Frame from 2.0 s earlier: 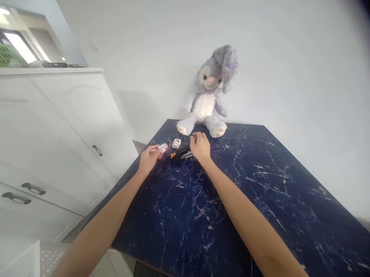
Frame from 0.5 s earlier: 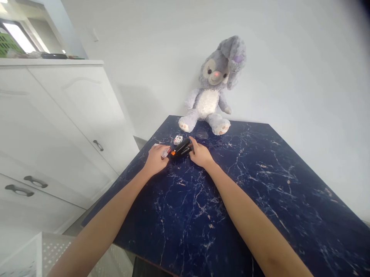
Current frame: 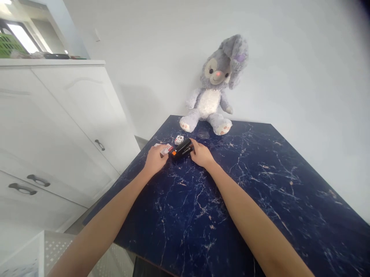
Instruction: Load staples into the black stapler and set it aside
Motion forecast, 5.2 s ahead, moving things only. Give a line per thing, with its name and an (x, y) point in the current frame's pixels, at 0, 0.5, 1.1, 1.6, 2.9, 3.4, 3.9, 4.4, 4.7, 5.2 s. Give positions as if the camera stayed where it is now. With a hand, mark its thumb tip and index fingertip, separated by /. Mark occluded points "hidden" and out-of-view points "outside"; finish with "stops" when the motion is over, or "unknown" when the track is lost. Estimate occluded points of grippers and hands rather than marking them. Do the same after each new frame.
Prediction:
black stapler with orange button: (182, 150) (182, 150) (182, 150) (182, 150) (182, 150) (182, 150) (183, 150) (207, 185) (209, 183) (211, 185)
small white box with black picture: (179, 139) (179, 139) (178, 140) (172, 143) (194, 161) (194, 161) (194, 161) (219, 197) (221, 199) (227, 208)
red and white staple box: hidden hidden hidden hidden (168, 154) (204, 213) stops
red and white staple box: (166, 150) (161, 150) (169, 151) (167, 152) (160, 150) (173, 156) (182, 165) (192, 176) (198, 182) (208, 172)
red and white staple box: (157, 145) (155, 146) (159, 147) (155, 149) hidden hidden hidden hidden hidden (196, 176)
left hand: (166, 154)/(169, 147) (155, 147)/(154, 145) (161, 148)/(161, 143) (159, 147)/(155, 143) (157, 149)/(162, 144) (178, 152)/(181, 154) (182, 160)/(181, 153) (202, 203)/(209, 183) (192, 195)/(204, 178) (198, 179)/(197, 174)
right hand: (193, 151)/(190, 139) (194, 151)/(189, 139) (181, 132)/(179, 128) (170, 143)/(170, 137) (219, 172)/(215, 169) (220, 171)/(215, 169) (193, 195)/(187, 181) (228, 194)/(224, 193) (228, 190)/(221, 175) (222, 193)/(223, 191)

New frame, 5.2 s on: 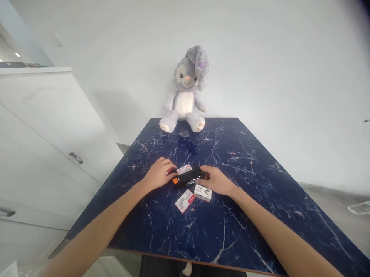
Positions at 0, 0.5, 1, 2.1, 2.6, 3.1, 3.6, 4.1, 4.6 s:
black stapler with orange button: (188, 176) (190, 172) (189, 170) (188, 172) (189, 171) (188, 170) (192, 166) stops
left hand: (178, 174)/(178, 169) (173, 172)/(179, 167) (166, 173)/(175, 166) (168, 159)/(170, 161) (177, 165)/(180, 166) stops
right hand: (198, 181)/(199, 179) (197, 175)/(202, 175) (198, 174)/(200, 175) (198, 174)/(199, 172) (200, 174)/(198, 172) (197, 174)/(197, 171) (198, 170)/(199, 167) (201, 170)/(199, 163) (196, 194)/(187, 185)

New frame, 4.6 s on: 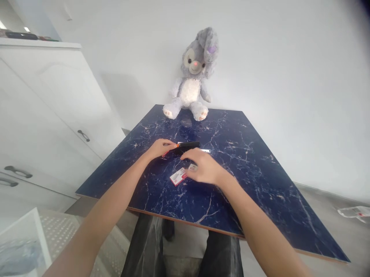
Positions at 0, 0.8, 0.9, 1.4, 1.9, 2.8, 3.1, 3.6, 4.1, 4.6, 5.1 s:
black stapler with orange button: (188, 148) (185, 154) (184, 154) (184, 154) (184, 154) (184, 154) (184, 154) (186, 151) stops
red and white staple box: (179, 176) (181, 170) (183, 160) (186, 150) (181, 145) (175, 150) (176, 156) (179, 161) stops
strip of metal staples: hidden hidden hidden hidden (192, 150) (217, 135) (208, 144) (203, 150) stops
left hand: (177, 146)/(176, 146) (177, 144)/(177, 144) (173, 138)/(175, 138) (183, 149)/(185, 144) (177, 140)/(180, 139) (172, 145)/(178, 145) (167, 142)/(175, 144) (178, 149)/(182, 144) stops
right hand: (189, 169)/(182, 161) (186, 175)/(183, 168) (185, 169)/(184, 160) (188, 157)/(188, 144) (195, 153)/(192, 147) (216, 137)/(215, 133) (209, 147)/(206, 144) (207, 150)/(205, 148) stops

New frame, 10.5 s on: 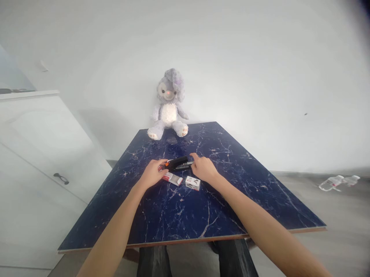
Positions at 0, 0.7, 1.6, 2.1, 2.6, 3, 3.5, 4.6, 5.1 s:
black stapler with orange button: (178, 164) (176, 163) (179, 160) (179, 160) (179, 160) (178, 161) (179, 165) (188, 159) (188, 159)
small white box with black picture: (193, 183) (193, 183) (193, 183) (193, 183) (193, 183) (193, 183) (193, 183) (190, 178) (189, 174)
red and white staple box: (172, 178) (172, 178) (171, 170) (172, 164) (173, 169) (174, 186) stops
red and white staple box: hidden hidden hidden hidden hidden (173, 159) (173, 159) (169, 163) (169, 166)
left hand: (167, 169)/(169, 160) (167, 169)/(167, 160) (172, 177)/(170, 171) (173, 170)/(173, 162) (176, 173)/(175, 166) (170, 169)/(170, 160) (167, 163)/(171, 161) (172, 167)/(170, 161) (169, 175)/(168, 161)
right hand: (196, 163)/(191, 154) (187, 163)/(186, 154) (182, 166)/(181, 163) (182, 162)/(182, 158) (184, 160)/(184, 163) (191, 163)/(189, 153) (187, 168)/(189, 167) (187, 180)/(187, 175) (168, 190)/(175, 181)

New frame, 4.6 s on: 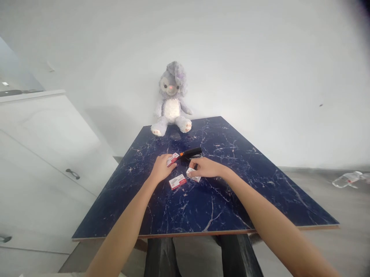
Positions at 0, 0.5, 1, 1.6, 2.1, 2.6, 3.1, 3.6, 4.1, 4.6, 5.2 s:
small white box with black picture: (193, 174) (192, 170) (192, 165) (192, 165) (192, 165) (192, 165) (192, 165) (192, 165) (192, 165) (192, 165) (185, 152)
red and white staple box: (177, 182) (176, 181) (175, 181) (182, 169) (183, 162) (188, 159) (187, 159) (184, 161) (180, 168) (175, 165) (173, 167)
red and white staple box: (173, 158) (172, 162) (176, 160) (173, 168) (176, 172) (179, 170) (177, 173) (177, 175) (180, 175) (175, 172) (173, 174)
red and white staple box: (169, 162) (169, 165) (169, 163) (171, 169) (174, 170) (176, 169) (171, 167) (177, 170) (180, 171) (174, 169) (173, 171)
left hand: (176, 163)/(174, 157) (173, 171)/(172, 157) (171, 170)/(174, 155) (176, 178)/(177, 156) (178, 181)/(181, 163) (184, 177)/(182, 159) (178, 171)/(173, 165) (179, 181)/(180, 161) (183, 179)/(182, 156) (179, 177)/(177, 157) (176, 178)/(176, 159)
right hand: (190, 175)/(191, 171) (172, 185)/(179, 177) (176, 189)/(175, 181) (182, 176)/(184, 171) (183, 169)/(184, 161) (185, 162)/(188, 156) (185, 163)/(187, 156) (183, 167)/(184, 160) (186, 162)/(183, 157) (197, 150)/(193, 150) (190, 150)/(189, 145)

